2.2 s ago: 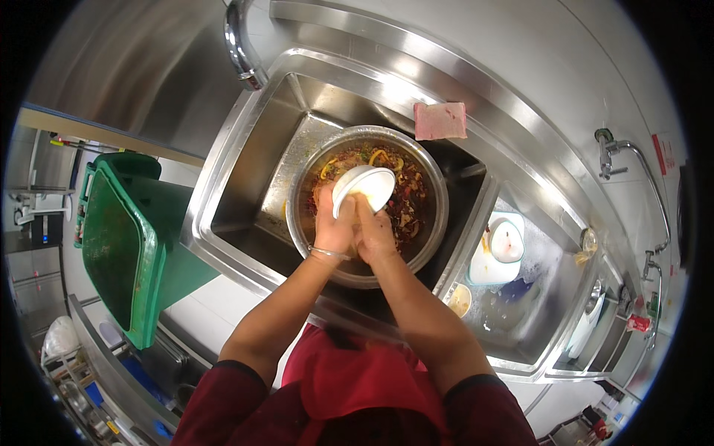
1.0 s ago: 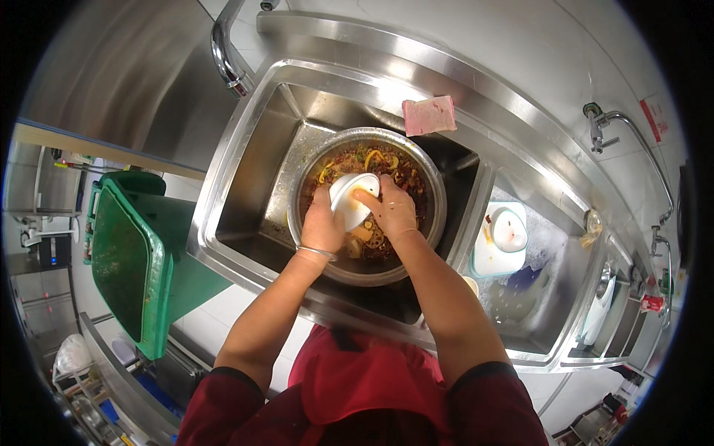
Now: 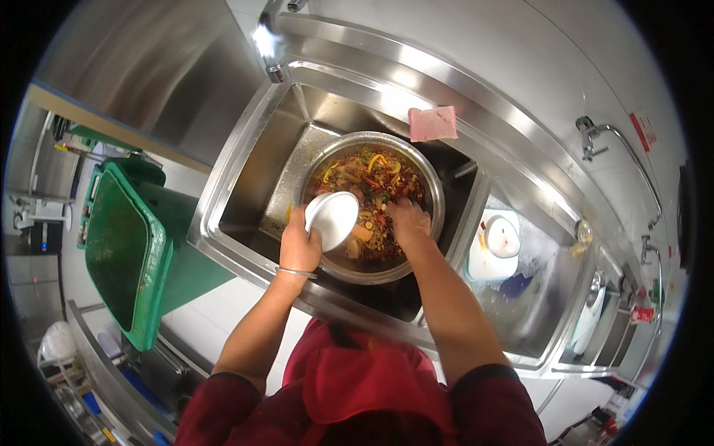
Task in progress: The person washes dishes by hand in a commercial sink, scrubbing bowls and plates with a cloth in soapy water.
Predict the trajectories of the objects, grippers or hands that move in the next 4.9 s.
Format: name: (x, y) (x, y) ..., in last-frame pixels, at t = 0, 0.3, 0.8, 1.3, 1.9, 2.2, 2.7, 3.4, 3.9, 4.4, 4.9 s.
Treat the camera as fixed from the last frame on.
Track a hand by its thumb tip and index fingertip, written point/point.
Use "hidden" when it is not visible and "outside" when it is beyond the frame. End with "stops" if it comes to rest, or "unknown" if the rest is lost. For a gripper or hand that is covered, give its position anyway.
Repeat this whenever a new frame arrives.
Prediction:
white bowl: (332, 220) (333, 235) (449, 292) (474, 305) (488, 298) (437, 261) (368, 204) (361, 239) (470, 307) (478, 319) (476, 307)
dark blue dishcloth: (514, 285) (514, 285) (514, 285) (514, 285) (514, 285) (514, 285) (514, 285) (514, 285) (514, 285) (514, 285) (493, 290)
left hand: (310, 230)/(308, 208) (312, 243)/(315, 220) (435, 291)/(445, 276) (470, 302)/(466, 295) (480, 306)/(481, 291) (427, 274)/(430, 248) (343, 221)/(347, 190) (348, 254)/(350, 223) (463, 318)/(465, 299) (473, 327)/(472, 309) (473, 310)/(469, 297)
right hand: (389, 220)/(386, 206) (398, 222)/(397, 225) (510, 313)/(510, 310) (534, 332)/(534, 329) (525, 315)/(524, 311) (473, 267)/(469, 262) (367, 230)/(364, 225) (475, 284)/(476, 274) (504, 314)/(515, 301) (476, 308)/(480, 291) (481, 305)/(487, 295)

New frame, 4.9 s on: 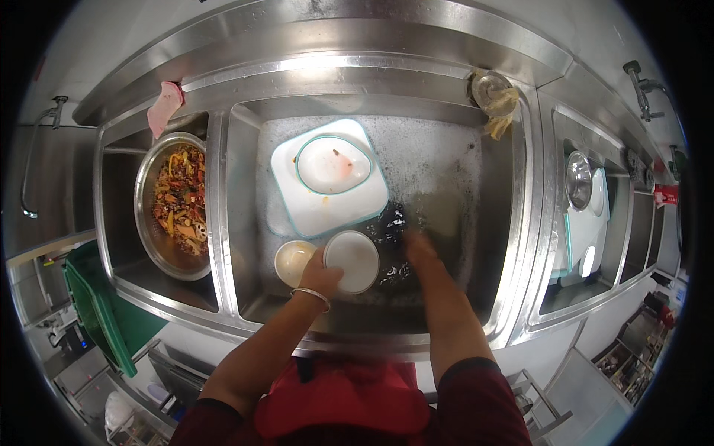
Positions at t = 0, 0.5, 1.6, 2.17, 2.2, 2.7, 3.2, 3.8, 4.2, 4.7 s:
white bowl: (350, 262) (398, 269) (395, 239) (389, 225) (389, 227) (404, 239) (407, 256) (373, 235) stops
dark blue dishcloth: (393, 225) (393, 251) (422, 232) (429, 234) (429, 234) (437, 236) (426, 278) (443, 239) (424, 235) (398, 240)
left hand: (340, 269)/(338, 252) (381, 269)/(384, 251) (385, 238)/(388, 210) (373, 229)/(367, 212) (376, 230)/(370, 215) (402, 254)/(409, 251) (407, 260)/(399, 259) (371, 243)/(376, 249) (373, 245)/(391, 253) (375, 245)/(383, 236)
right hand: (399, 246)/(409, 228) (390, 296)/(395, 267) (405, 228)/(417, 218) (399, 271)/(402, 249) (400, 272)/(401, 251) (407, 260)/(415, 243) (429, 245)/(409, 236) (439, 232)/(446, 219) (414, 238)/(415, 228) (406, 260)/(403, 245)

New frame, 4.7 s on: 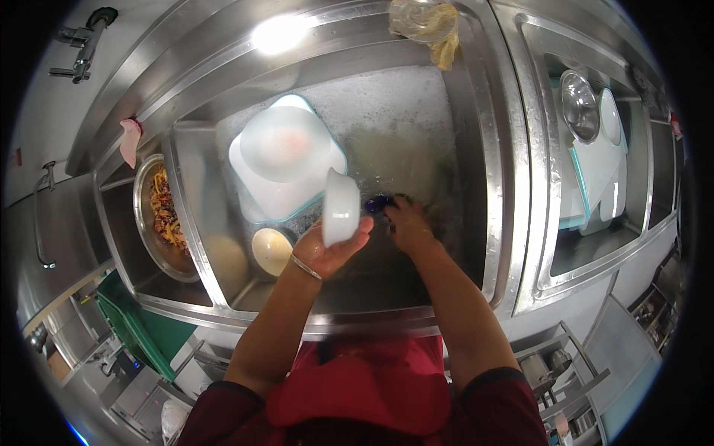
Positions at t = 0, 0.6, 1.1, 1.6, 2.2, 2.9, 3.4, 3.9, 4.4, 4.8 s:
white bowl: (340, 209) (375, 245) (383, 206) (367, 202) (344, 202) (366, 239) (379, 227) (583, 206) (562, 183) hidden
dark blue dishcloth: (380, 206) (371, 213) (389, 226) (381, 224) (406, 215) (388, 224) (382, 234) (375, 245) stops
left hand: (340, 218)/(351, 207) (358, 228)/(366, 211) (361, 223)/(350, 186) (344, 209)/(347, 182) (340, 216)/(354, 210) (357, 237)/(379, 249) (369, 229)/(362, 201) (393, 228)/(396, 217) (293, 233)/(288, 229) (272, 249)/(258, 244)
right hand: (396, 226)/(390, 210) (374, 232)/(361, 197) (372, 226)/(368, 222) (372, 224)/(374, 214) (393, 220)/(401, 208) (371, 184)/(366, 193) (420, 228)/(414, 220) (583, 223)/(584, 212) (561, 204)/(565, 202) (511, 218)/(508, 202)

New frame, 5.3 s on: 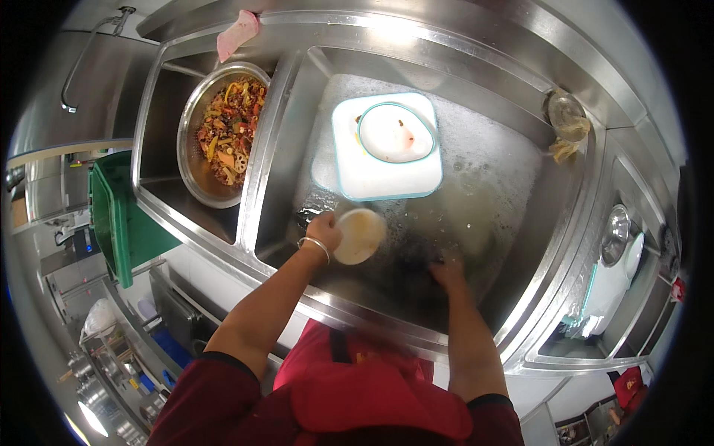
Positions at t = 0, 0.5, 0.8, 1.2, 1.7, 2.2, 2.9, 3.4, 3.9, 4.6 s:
white bowl with yellowish residue: (358, 235) (416, 270) (443, 240) (440, 229) (450, 222) (441, 228) (412, 233) (438, 272) (460, 219) (433, 203)
dark blue dishcloth: (418, 262) (420, 245) (444, 238) (437, 237) (428, 238) (447, 221) (452, 234) (451, 256) (438, 240) (445, 252)
left hand: (333, 231)/(337, 222) (407, 252)/(418, 235) (419, 235)/(431, 213) (410, 239)/(421, 206) (413, 226)/(427, 200) (416, 211)/(419, 207) (387, 230)/(395, 207) (416, 251)/(431, 237) (419, 237)/(426, 199) (399, 201)/(403, 181)
right hand: (425, 267)/(431, 253) (422, 268)/(426, 236) (446, 228)/(456, 223) (438, 241)/(439, 227) (428, 235)/(431, 235) (416, 229)/(431, 211) (445, 244)/(449, 232) (440, 258)/(440, 229) (430, 241)/(434, 229) (437, 253)/(451, 242)

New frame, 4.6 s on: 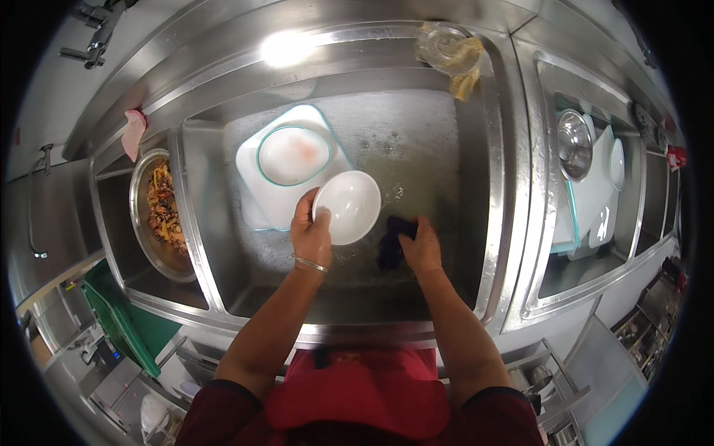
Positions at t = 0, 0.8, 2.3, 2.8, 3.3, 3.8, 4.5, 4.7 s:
white bowl with yellowish residue: (347, 207) (370, 243) (329, 217) (329, 220) (376, 229) (563, 240) (560, 230) (560, 230)
dark blue dishcloth: (396, 240) (386, 231) (384, 241) (361, 223) (414, 231) stops
left hand: (326, 213)/(323, 192) (372, 255)/(385, 254) (309, 227)/(313, 209) (323, 227)/(322, 212) (374, 275)/(372, 260) (519, 277)/(540, 264) (288, 169)/(282, 169) (290, 176)/(277, 171)
right hand: (394, 240)/(405, 224) (374, 234)/(379, 218) (392, 238)/(395, 223) (364, 261)/(360, 234) (437, 258)/(422, 244) (572, 275)/(574, 254) (575, 254)/(576, 248) (498, 259)/(496, 240)

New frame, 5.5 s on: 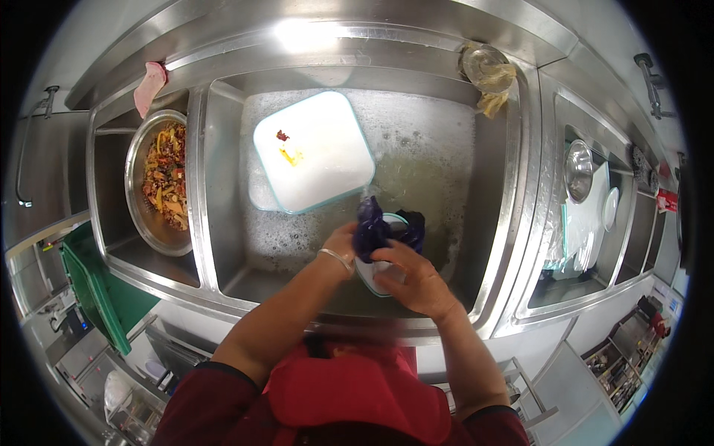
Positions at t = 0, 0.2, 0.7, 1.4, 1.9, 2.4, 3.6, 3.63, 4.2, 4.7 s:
dark blue dishcloth: (385, 230) (386, 231) (391, 234) (384, 211) (388, 232) (388, 203) (404, 225) (409, 221) (399, 222) (365, 243)
oval white dish with teal rim: (379, 262) (388, 266) (383, 212) (375, 196) (360, 214) (372, 214) (389, 254) (387, 245) (381, 213) (375, 190)
left hand: (369, 233)/(375, 222) (371, 239)/(377, 229) (360, 221)/(365, 191) (353, 219)/(357, 190) (338, 226)/(336, 196) (341, 207)/(347, 199) (364, 235)/(383, 211) (365, 232)/(385, 207) (356, 224)/(357, 193) (343, 205)/(346, 175)
right hand: (388, 268)/(390, 246) (389, 248)/(392, 217) (387, 232)/(385, 228) (376, 219)/(378, 215) (388, 234)/(395, 222) (349, 223)/(357, 205) (393, 230)/(395, 203) (392, 227)/(396, 203) (392, 215)/(398, 205) (367, 239)/(377, 226)

